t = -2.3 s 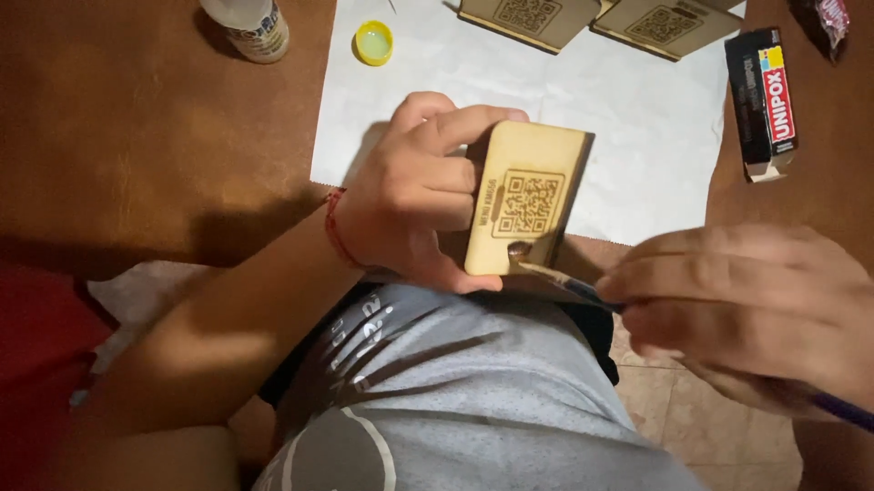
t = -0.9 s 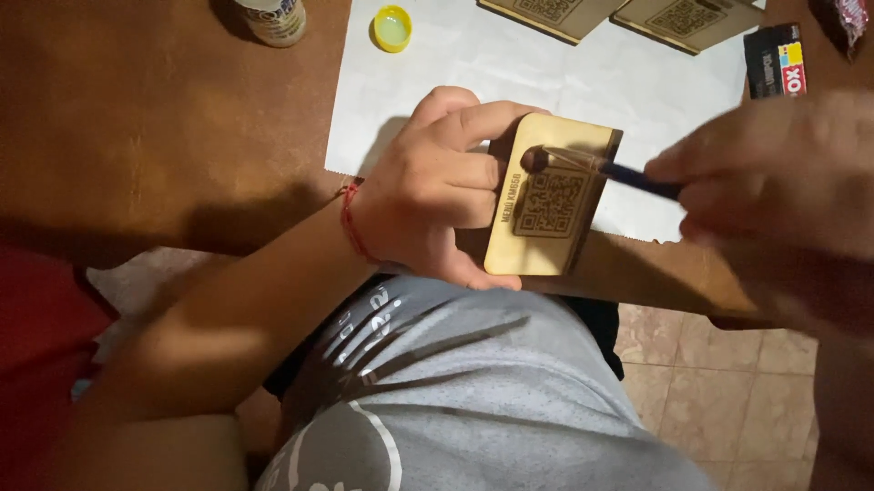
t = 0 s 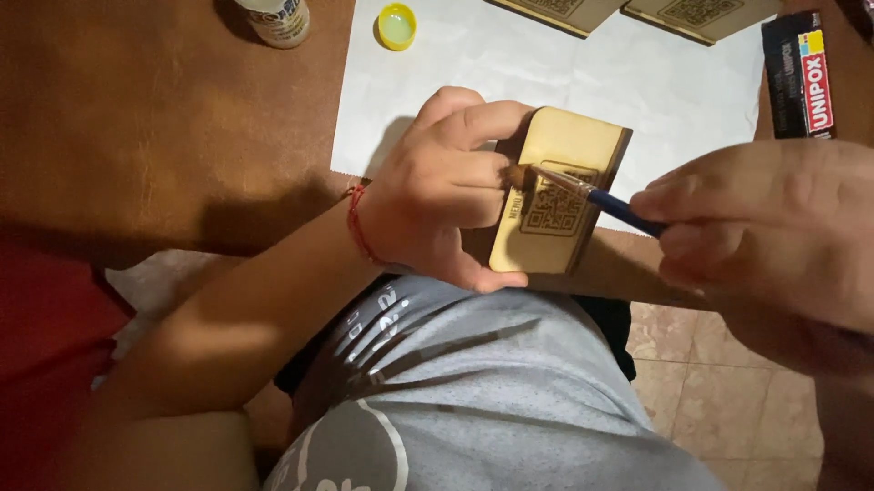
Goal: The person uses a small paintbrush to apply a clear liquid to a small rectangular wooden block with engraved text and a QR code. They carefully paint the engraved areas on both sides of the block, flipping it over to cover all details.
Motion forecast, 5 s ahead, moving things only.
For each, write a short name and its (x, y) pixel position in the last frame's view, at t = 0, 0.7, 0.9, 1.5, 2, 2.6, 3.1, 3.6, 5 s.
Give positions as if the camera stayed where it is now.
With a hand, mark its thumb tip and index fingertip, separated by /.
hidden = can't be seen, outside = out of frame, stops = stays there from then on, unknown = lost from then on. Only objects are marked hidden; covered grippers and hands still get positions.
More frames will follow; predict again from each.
wooden holder with engraved QR code: (559, 194) (568, 207) (567, 202) (562, 198) (562, 195) (557, 195) (555, 196) (553, 198) (548, 215)
blue-handled paintbrush: (653, 228) (645, 320) (696, 258) (700, 310) (749, 246) (699, 241) (707, 221) (723, 241) outside
left hand: (538, 266)/(484, 219) (539, 281)/(529, 222) (544, 276)/(528, 219) (532, 283)/(517, 216) (527, 287)/(505, 218) (526, 282)/(509, 221) (526, 281)/(500, 218) (531, 279)/(473, 221) (513, 297)/(493, 227)
right hand: (679, 282)/(677, 248) (658, 369)/(645, 340) (768, 290)/(755, 301) (722, 347)/(702, 330) (798, 275)/(767, 252) (709, 262)/(688, 229) (734, 259)/(714, 241) (735, 316)/(716, 313) outside

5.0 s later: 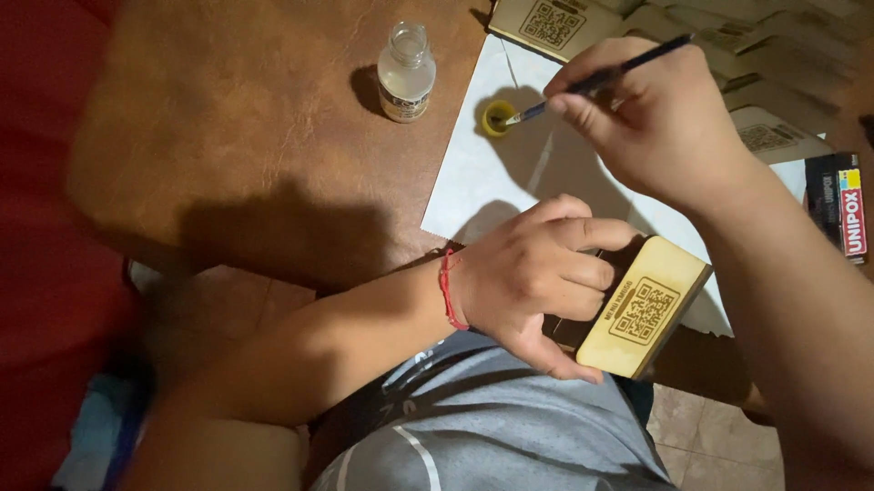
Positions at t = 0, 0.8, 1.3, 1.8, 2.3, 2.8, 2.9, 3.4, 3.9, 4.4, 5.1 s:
wooden holder with engraved QR code: (643, 308) (644, 303) (648, 256) (642, 273) (637, 278) (642, 281) (645, 284) (646, 293) (647, 296) (652, 299) (650, 306)
blue-handled paintbrush: (593, 83) (691, 91) outside (788, 386) (812, 368) (789, 447) (795, 394) (860, 301) outside (847, 236) (855, 235)
left hand: (606, 378)/(584, 308) (612, 374)/(604, 308) (657, 342)/(566, 285) (622, 359)/(594, 288) (618, 363)/(583, 289) (620, 367)/(590, 295) (621, 370)/(595, 297) (617, 375)/(583, 301) (615, 378)/(587, 304) (621, 382)/(584, 307) (611, 385)/(595, 312)
right hand: (547, 101)/(554, 101) (686, 72)/(676, 94) outside (798, 414)/(820, 383) (819, 433)/(809, 378) (816, 483)/(774, 442) (814, 431)/(764, 392) outside outside/(859, 295) (810, 260)/(859, 212) outside/(834, 233)

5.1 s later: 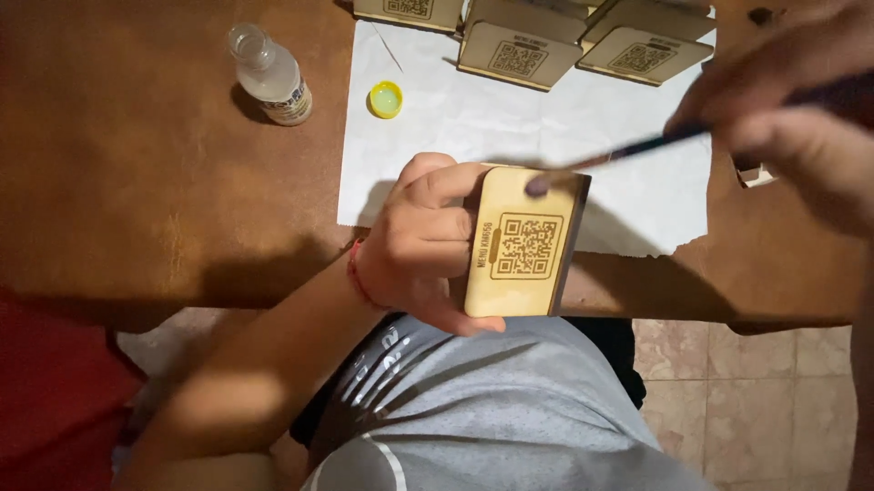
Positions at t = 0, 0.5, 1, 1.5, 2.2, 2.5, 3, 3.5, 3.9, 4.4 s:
blue-handled paintbrush: (696, 128) (719, 109) (700, 147) (661, 210) (661, 265) (659, 264) (615, 306) (647, 251) (688, 215) (694, 157)
left hand: (495, 325)/(488, 262) (493, 327)/(483, 266) (500, 325)/(486, 263) (498, 329)/(457, 267) (502, 313)/(456, 262) (507, 310)/(452, 261) (507, 307)/(445, 263) (506, 312)/(457, 266) (500, 317)/(459, 262) (496, 319)/(480, 262)
right hand: (723, 122)/(686, 132) (732, 130)/(709, 134) (714, 124)/(760, 162) (709, 229)/(694, 230) (661, 299)/(651, 267) (650, 307)/(656, 272) (642, 365)/(587, 303) (663, 277)/(632, 235) (689, 245)/(653, 220) (698, 163)/(676, 141)

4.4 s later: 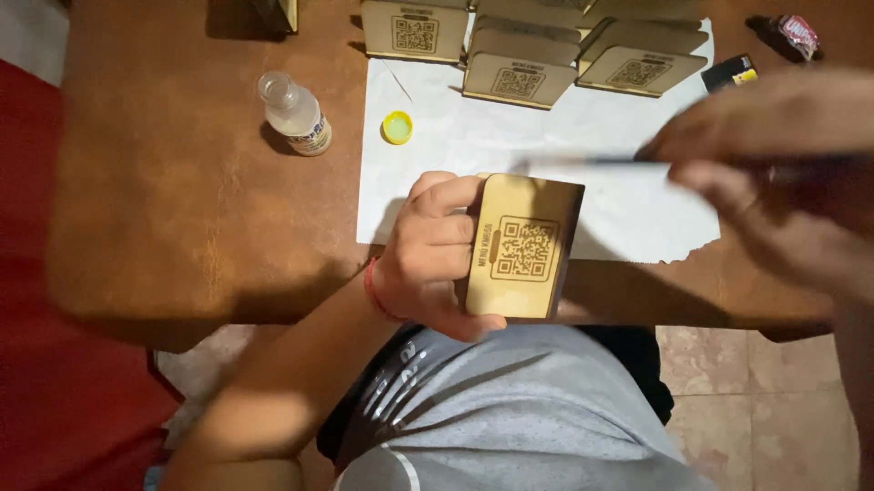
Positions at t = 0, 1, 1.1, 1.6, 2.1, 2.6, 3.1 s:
wooden holder with engraved QR code: (524, 247) (523, 250) (524, 249) (521, 247) (522, 238) (544, 227) (559, 215)
blue-handled paintbrush: (676, 165) (683, 193) (724, 201) (714, 188) (701, 286) (692, 350) (739, 256)
left hand: (499, 322)/(485, 271) (497, 328)/(482, 275) (497, 327)/(486, 272) (497, 324)/(490, 271) (512, 312)/(471, 265) (517, 308)/(506, 254) (527, 292)/(514, 247)
right hand: (678, 171)/(660, 151) (694, 207)/(662, 202) (737, 212)/(714, 216) (729, 201)/(698, 205) (658, 293)/(651, 269) (677, 371)/(653, 338) (817, 273)/(790, 250)

